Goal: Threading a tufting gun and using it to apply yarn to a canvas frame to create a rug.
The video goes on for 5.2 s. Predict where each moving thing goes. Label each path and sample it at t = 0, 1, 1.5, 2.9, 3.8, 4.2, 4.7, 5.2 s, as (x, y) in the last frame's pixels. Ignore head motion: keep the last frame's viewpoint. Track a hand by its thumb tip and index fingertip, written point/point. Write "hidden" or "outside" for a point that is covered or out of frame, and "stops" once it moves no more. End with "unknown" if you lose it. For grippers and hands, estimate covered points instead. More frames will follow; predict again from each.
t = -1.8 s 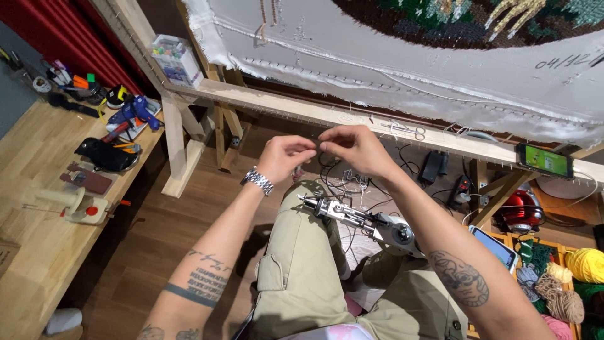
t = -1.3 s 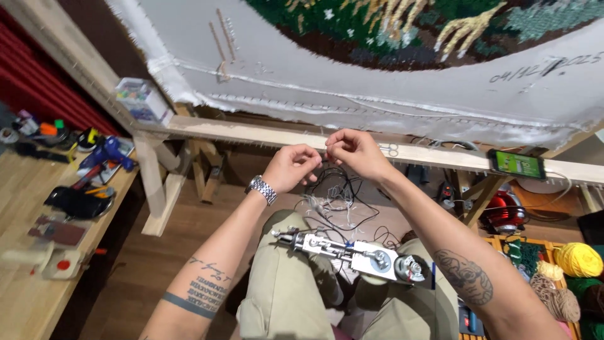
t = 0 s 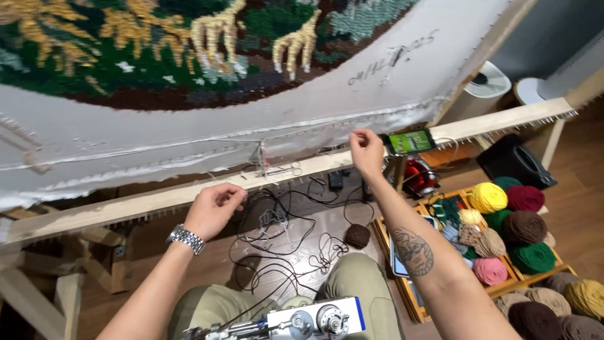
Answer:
black smartphone: (410, 142) (410, 139) (405, 141) (350, 154) (355, 149) stops
dark brown yarn strand: (240, 222) (288, 193) (287, 197) (278, 209) stops
left hand: (243, 193)/(247, 194) (287, 173)/(288, 175) (286, 179)/(287, 181) (276, 189)/(278, 191) (276, 189)/(277, 191) (278, 190)/(279, 192) stops
right hand: (351, 134)/(353, 132) (418, 158)/(428, 141) (418, 156)/(412, 127) (365, 167)/(354, 146) (358, 161)/(363, 140) (359, 163)/(364, 150) (366, 162)/(371, 146) (363, 161)/(374, 143)

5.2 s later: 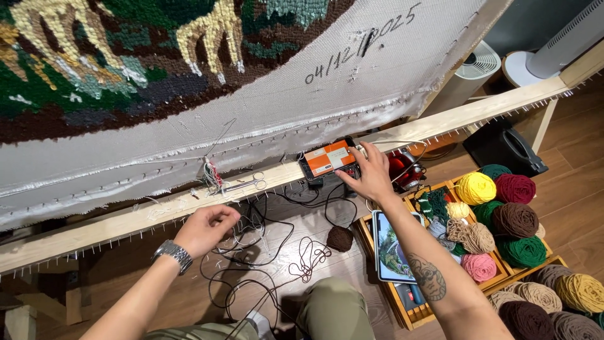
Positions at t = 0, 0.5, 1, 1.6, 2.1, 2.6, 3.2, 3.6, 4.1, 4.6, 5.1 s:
dark brown yarn strand: (234, 246) (242, 228) (237, 229) (236, 229) (234, 233) (233, 236) (233, 236) (231, 237) (216, 240) (180, 266) outside
left hand: (234, 219)/(237, 217) (250, 195)/(250, 185) (240, 199)/(236, 187) (238, 200)/(234, 187) (234, 205)/(230, 191) (234, 210)/(229, 195) (233, 211)/(229, 196) (233, 210)/(228, 196) (222, 198)/(210, 184) (177, 229)/(173, 221) (103, 325)/(112, 317)
right hand: (336, 172)/(349, 149) (329, 178)/(336, 158) (336, 173)/(349, 151) (338, 176)/(348, 157) (333, 185)/(339, 166) (331, 186)/(339, 165) (340, 178)/(354, 159) (341, 177)/(354, 155) (313, 178)/(321, 157) (255, 205)/(250, 190) (260, 216)/(256, 192)

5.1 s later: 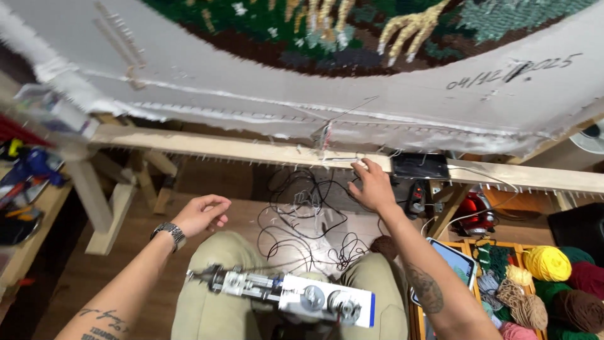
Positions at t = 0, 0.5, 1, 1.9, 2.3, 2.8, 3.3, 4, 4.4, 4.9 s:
silver and blue tufting gun: (293, 294) (297, 271) (313, 271) (307, 205) (324, 188) (393, 169) (409, 161) (454, 130) (504, 106) (515, 95)
dark brown yarn strand: (264, 247) (264, 247) (264, 247) (264, 247) (264, 247) (264, 247) (328, 159) (335, 148) (355, 127) (364, 105)
left hand: (226, 206)/(228, 205) (196, 295)/(200, 270) (233, 311)/(223, 262) (196, 200)/(218, 209) (210, 174)/(227, 188) (277, 112)/(286, 128) (312, 125)/(322, 105) (353, 88)/(370, 101) (386, 59)/(383, 78) (397, 39)/(412, 34)
right hand: (350, 185)/(353, 165) (354, 276)/(338, 263) outside/(352, 324) (309, 321)/(360, 275) (339, 289)/(374, 263) (384, 200)/(387, 202) (391, 188)/(405, 172) (427, 190)/(430, 182) (494, 158)/(507, 135) (531, 144)/(529, 124)

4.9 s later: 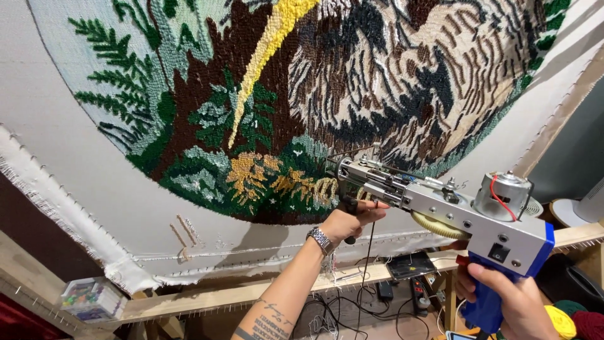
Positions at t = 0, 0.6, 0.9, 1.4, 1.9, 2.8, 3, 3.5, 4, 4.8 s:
silver and blue tufting gun: (451, 215) (450, 240) (445, 236) (438, 232) (437, 225) (426, 210) (425, 208) (420, 206) (416, 206) (415, 208)
dark brown yarn strand: (370, 246) (366, 270) (363, 263) (361, 261) (356, 260) (356, 244) (357, 241) (353, 239) stops
left hand: (382, 215)/(387, 210) (377, 235)/(374, 224) (372, 224)/(382, 227) (374, 224)/(378, 227) (363, 225)/(370, 228) (367, 202)/(368, 202) (367, 200)/(366, 201) (364, 197)/(365, 198) (360, 194)/(359, 196) (360, 196)/(359, 197)
right hand: (470, 263)/(465, 249) (468, 293)/(466, 282) (453, 290)/(456, 290) (441, 281)/(448, 282) (440, 274)/(445, 275) (431, 263)/(426, 259) (428, 260)/(427, 257) (424, 259)/(420, 254) (416, 262)/(414, 254) (416, 261)/(416, 255)

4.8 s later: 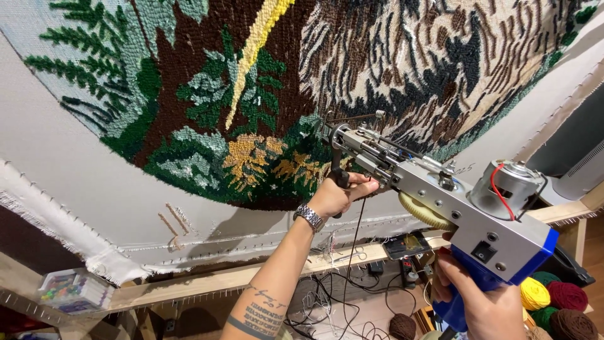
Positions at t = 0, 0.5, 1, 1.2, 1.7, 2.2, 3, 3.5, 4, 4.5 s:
silver and blue tufting gun: (440, 200) (437, 199) (403, 183) (396, 181) (407, 181) (411, 174) (458, 201) (471, 208) (450, 201) (437, 197)
dark brown yarn strand: (358, 229) (358, 230) (348, 216) (345, 215) (347, 215) (347, 227) (370, 227) (366, 227) (363, 231) (359, 226)
left hand: (376, 185)/(372, 185) (375, 183)/(372, 183) (351, 163)/(350, 166) (345, 162)/(340, 161) (348, 161)/(343, 162) (351, 155)/(347, 157) (389, 179)/(378, 196) (393, 178)/(401, 183) (387, 195)/(378, 202) (382, 191)/(383, 190)
right hand: (442, 259)/(441, 251) (440, 259)/(439, 251) (387, 233)/(390, 221) (379, 228)/(381, 228) (391, 224)/(379, 220) (394, 219)/(386, 214) (459, 265)/(460, 248) (469, 271)/(458, 251) (454, 265)/(453, 252) (442, 255)/(431, 240)

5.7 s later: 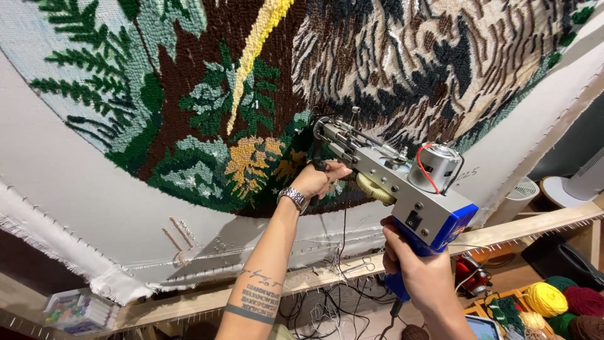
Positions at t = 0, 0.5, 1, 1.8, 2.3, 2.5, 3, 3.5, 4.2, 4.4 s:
silver and blue tufting gun: (398, 184) (405, 180) (450, 206) (449, 206) (449, 230) (441, 224) (401, 209) (397, 222) (422, 212) (438, 207)
dark brown yarn strand: (344, 222) (361, 222) (366, 238) (370, 240) (362, 250) (358, 251) (405, 319) (342, 294) (335, 260) (350, 247)
left hand: (350, 171)/(347, 169) (359, 165)/(344, 166) (382, 189)/(386, 192) (377, 194)/(386, 195) (365, 206)/(367, 206) (355, 201)/(358, 200) (330, 201)/(329, 200) (330, 206)/(331, 210) (350, 199)/(353, 202) (363, 203)/(366, 191)
right hand: (386, 231)/(390, 246) (407, 233)/(402, 218) (458, 267)/(450, 246) (459, 269)/(462, 262) (370, 261)/(361, 230) (358, 307)/(363, 314) (429, 192)/(423, 191) (446, 237)/(437, 223) (436, 275)/(441, 261) (449, 270)/(455, 261)

